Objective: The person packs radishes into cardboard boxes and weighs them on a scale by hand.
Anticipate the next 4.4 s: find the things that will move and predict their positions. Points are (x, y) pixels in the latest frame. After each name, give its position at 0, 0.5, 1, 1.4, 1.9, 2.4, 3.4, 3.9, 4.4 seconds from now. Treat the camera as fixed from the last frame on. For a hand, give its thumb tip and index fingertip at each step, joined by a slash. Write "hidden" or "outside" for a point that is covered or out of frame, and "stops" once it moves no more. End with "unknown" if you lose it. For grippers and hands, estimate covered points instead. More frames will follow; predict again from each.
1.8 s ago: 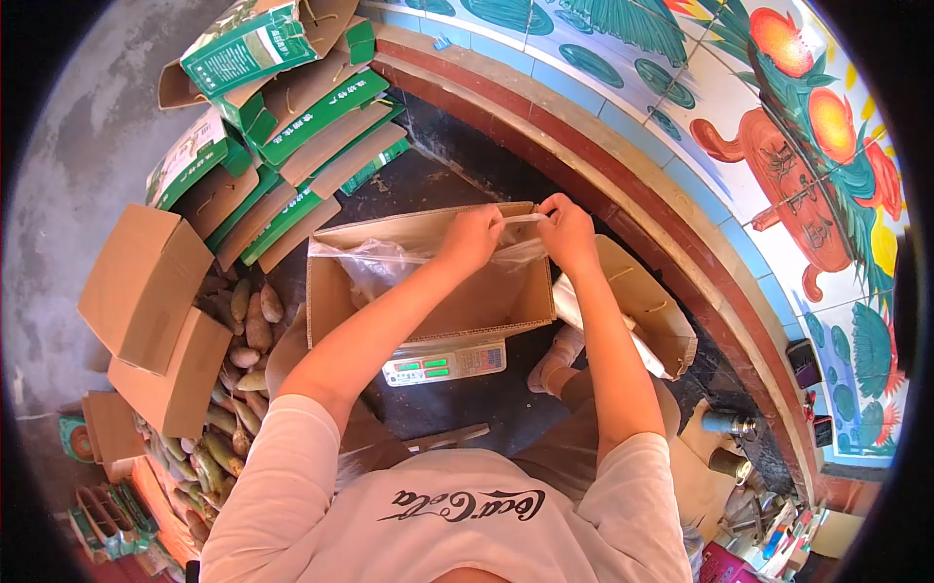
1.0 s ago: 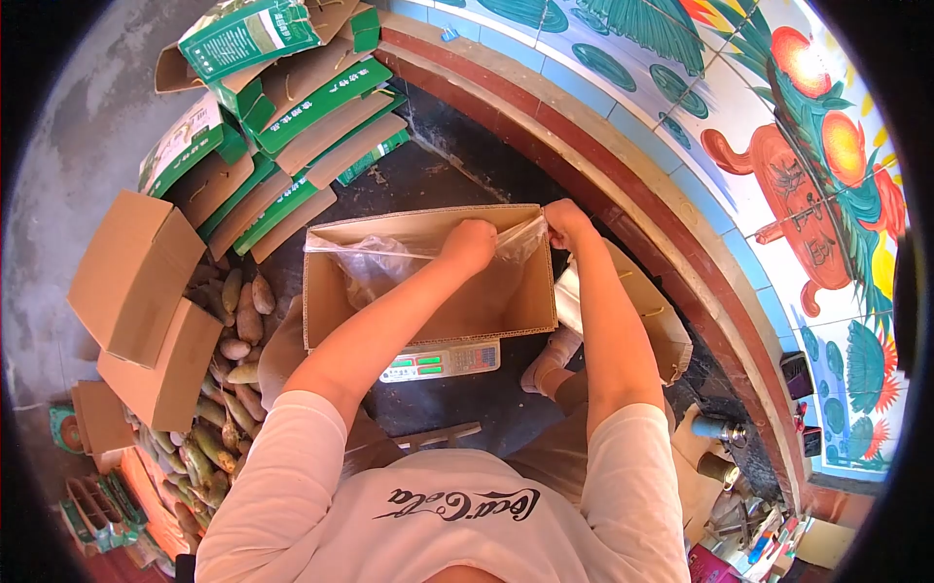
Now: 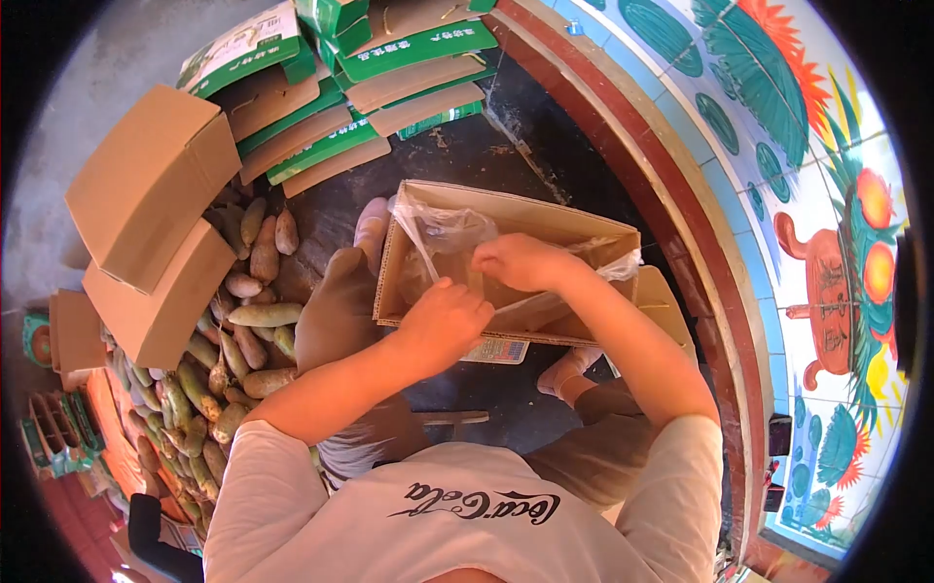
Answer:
clear plastic liner bag: (489, 270) (501, 284) (504, 281) (499, 297) (491, 294) (534, 259) (520, 239) (529, 248) (529, 248)
left hand: (473, 341)/(481, 318) (470, 340)/(472, 330) (470, 336)/(473, 326) (470, 341)/(471, 331) (467, 344)/(471, 334) (477, 336)/(475, 333) (460, 347)/(459, 324) (316, 378)/(314, 376) (358, 426)/(356, 429)
right hand: (483, 266)/(478, 263) (483, 283)/(481, 266) (406, 278)/(404, 274) (511, 292)/(514, 288) (463, 274)/(461, 264) (508, 431)/(453, 425) (421, 521)/(395, 508) (447, 417)/(456, 407) (462, 386)/(480, 390)

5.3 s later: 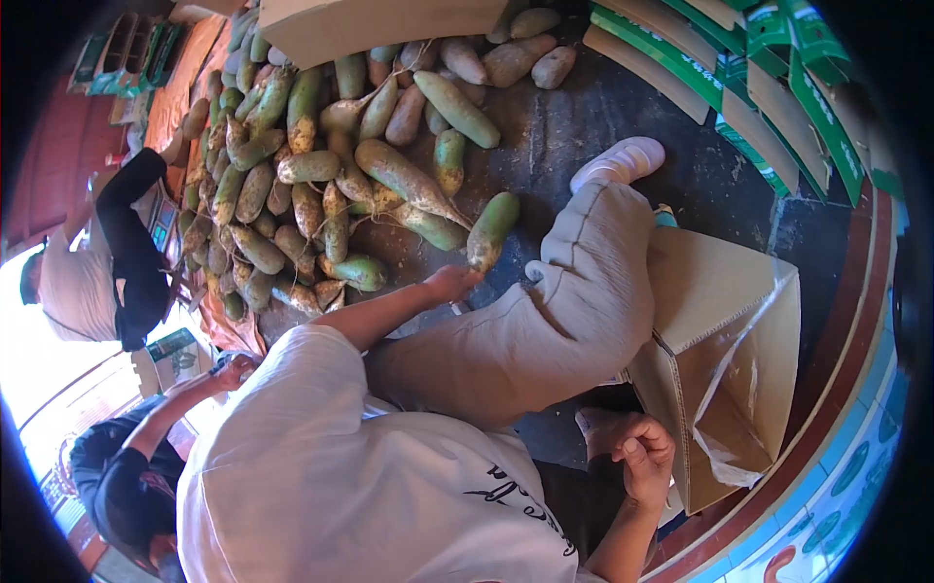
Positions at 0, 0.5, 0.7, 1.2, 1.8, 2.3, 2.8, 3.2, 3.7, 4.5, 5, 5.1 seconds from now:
clear plastic liner bag: (737, 386) (737, 386) (737, 386) (737, 386) (737, 386) (737, 386) (737, 386) (737, 386) (737, 386) (693, 375) (708, 366) (716, 371)
short green radish: (492, 230) (500, 144) (809, 278) outside outside (603, 555) (606, 557) (607, 553) (606, 558) (735, 400) hidden hidden
left hand: (481, 277)/(470, 289) (448, 188)/(428, 213) (514, 422)/(476, 370) (671, 580)/(730, 551) (624, 545)/(633, 540) (580, 502)/(598, 493) (590, 493)/(596, 490) (593, 489)/(597, 488) (580, 498)/(583, 497) (658, 408)/(668, 402) (654, 428)/(659, 417) (653, 426)/(665, 411)
right hand: (623, 442)/(623, 446) (633, 443)/(613, 430) (757, 380)/(720, 274) (610, 575)/(719, 534) (604, 547)/(668, 552) (579, 524)/(635, 517) (580, 520)/(634, 513) (579, 518)/(633, 506) (576, 519)/(629, 506) (721, 430)/(747, 378) (646, 298)/(666, 275) (649, 301)/(668, 277)

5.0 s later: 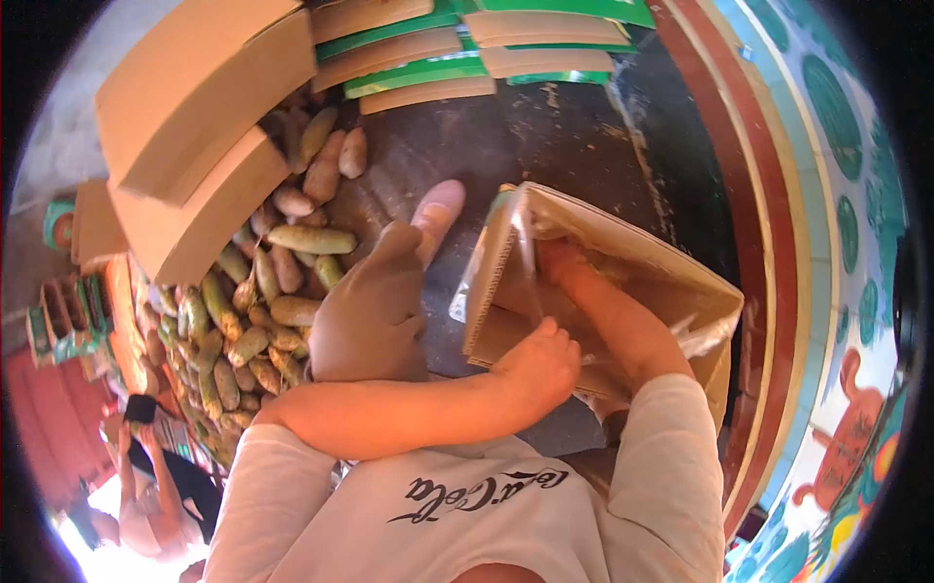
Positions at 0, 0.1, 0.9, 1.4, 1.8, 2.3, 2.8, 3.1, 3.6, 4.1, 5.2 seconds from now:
clear plastic liner bag: (606, 284) (618, 282) (659, 277) stops
long-rooted green radish: (296, 310) (296, 310) (301, 312) (283, 273) (248, 212) (347, 171) (153, 285) (203, 239) (264, 201) (302, 183) (318, 208)
left hand: (552, 380)/(554, 367) (553, 377)/(558, 359) (333, 319)/(334, 302) (301, 287)/(296, 282) (157, 253)/(169, 239) (289, 464)/(308, 485) (84, 399)/(59, 345) (115, 337)/(96, 318) (142, 302)/(133, 284) (170, 236)/(177, 229) (160, 308)/(155, 295)
right hand: (540, 266)/(544, 235) (542, 268)/(544, 236) (611, 354)/(619, 334) (606, 353)/(613, 333) (486, 369)/(481, 344) (304, 78)/(282, 86) (189, 341)/(102, 282) (238, 286)/(125, 242) (318, 257)/(188, 193) (360, 247)/(247, 147) (407, 267)/(230, 193)

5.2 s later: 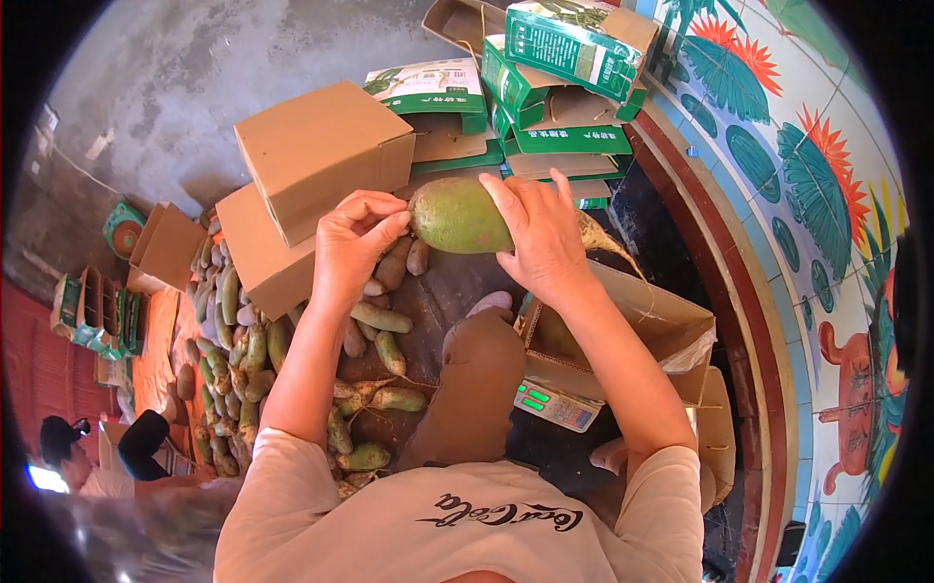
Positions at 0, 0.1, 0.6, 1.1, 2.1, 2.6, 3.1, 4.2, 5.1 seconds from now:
clear plastic liner bag: (660, 328) (660, 328) (660, 328) (660, 328) (660, 328) (601, 358) (605, 343) (617, 326) (629, 316)
long-rooted green radish: (471, 216) (471, 215) (482, 219) (498, 222) (681, 236) (587, 310) (678, 217) hidden hidden
left hand: (403, 217)/(404, 211) (404, 216)/(406, 212) (412, 217)/(417, 212) (414, 196)/(420, 196) (603, 377)/(617, 319) (563, 376)/(581, 359) (568, 381)/(570, 376) (565, 395)/(569, 390) (362, 316)/(354, 305)
right hand: (507, 243)/(489, 174) (510, 243)/(491, 174) (515, 251)/(506, 181) (519, 268)/(519, 186) (665, 295)/(678, 218) (603, 340)/(585, 301) (655, 277)/(645, 221) (563, 366)/(563, 363) (590, 351)/(594, 348)

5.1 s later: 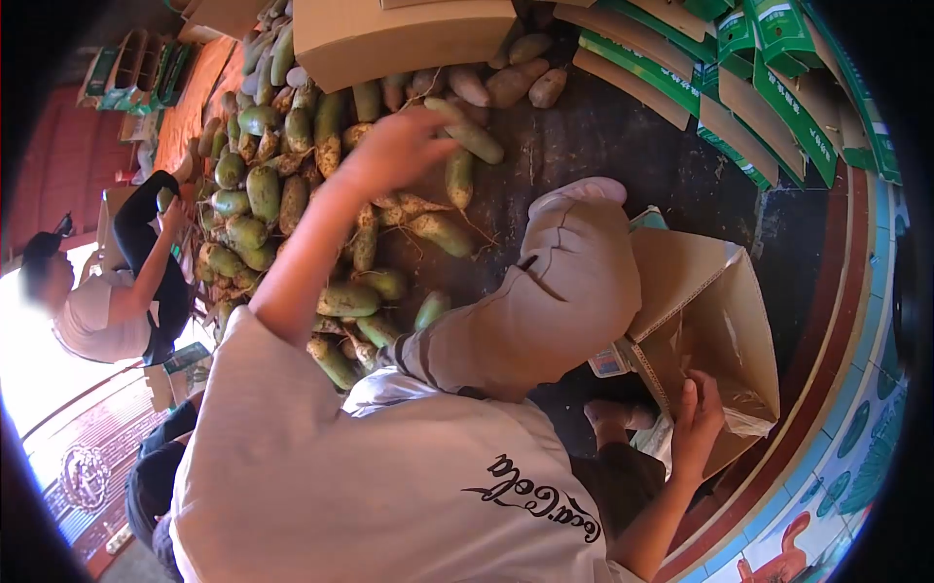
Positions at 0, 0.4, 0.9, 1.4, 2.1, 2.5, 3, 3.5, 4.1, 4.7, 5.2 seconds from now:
thick green radish with muddy patches: (384, 284) (384, 284) (384, 284) (388, 298) (398, 118) (489, 91) (544, 77) (611, 73) (669, 126) (706, 155) (753, 157)
tapered green radish with dirty root: (347, 300) (335, 281) (326, 265) (385, 298) stops
left hand: (453, 145)/(447, 121) (395, 270)/(392, 265) (365, 307)/(362, 284) (378, 316)/(381, 281) (354, 107)/(343, 81) (359, 53)/(401, 18) outside outside (515, 6)/outside (615, 27)/(623, 33) (664, 34)/(672, 55)
right hand: (692, 379)/(694, 373) (694, 380)/(696, 373) (695, 381)/(696, 370) (696, 381)/(696, 370) (703, 379)/(724, 367) (572, 282)/(697, 115) (599, 228)/(670, 62) (660, 225)/(763, 80) (704, 287)/(801, 153) (742, 304)/(829, 210) (770, 275)/(850, 228)

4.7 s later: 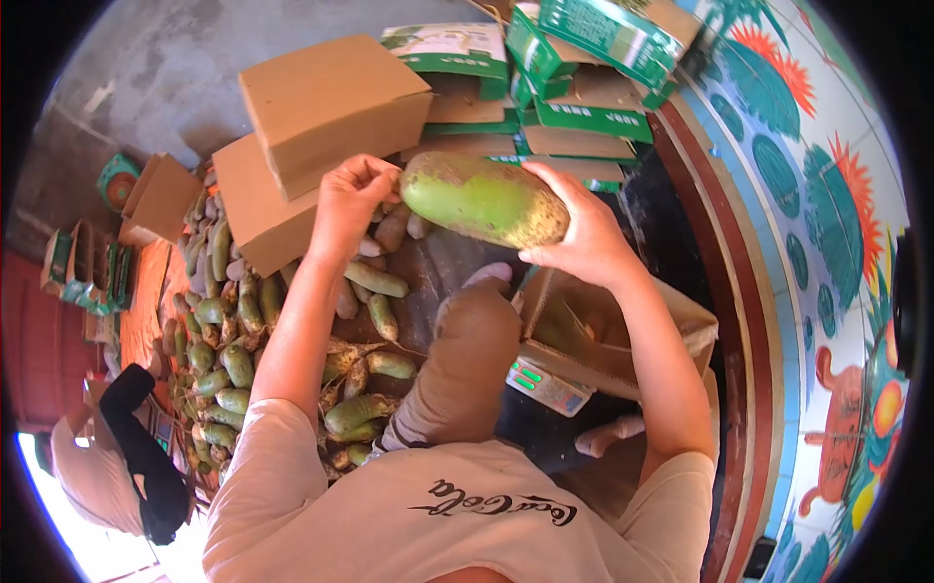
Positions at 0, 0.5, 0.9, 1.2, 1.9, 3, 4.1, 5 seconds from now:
thick green radish with muddy patches: (483, 200) (519, 178) (596, 205) (666, 303) (579, 344) stops
left hand: (394, 172)/(398, 172) (430, 152)/(441, 160) (433, 157)/(435, 173) (578, 273)/(584, 251) (585, 399)/(578, 369) (584, 377)/(590, 364) stops
right hand: (532, 252)/(532, 166) (558, 228)/(572, 157) (622, 258)/(643, 194) (690, 346)/(703, 280) (633, 345)/(630, 327) (586, 353)/(591, 317) (595, 357)/(598, 327) (599, 352)/(601, 315)

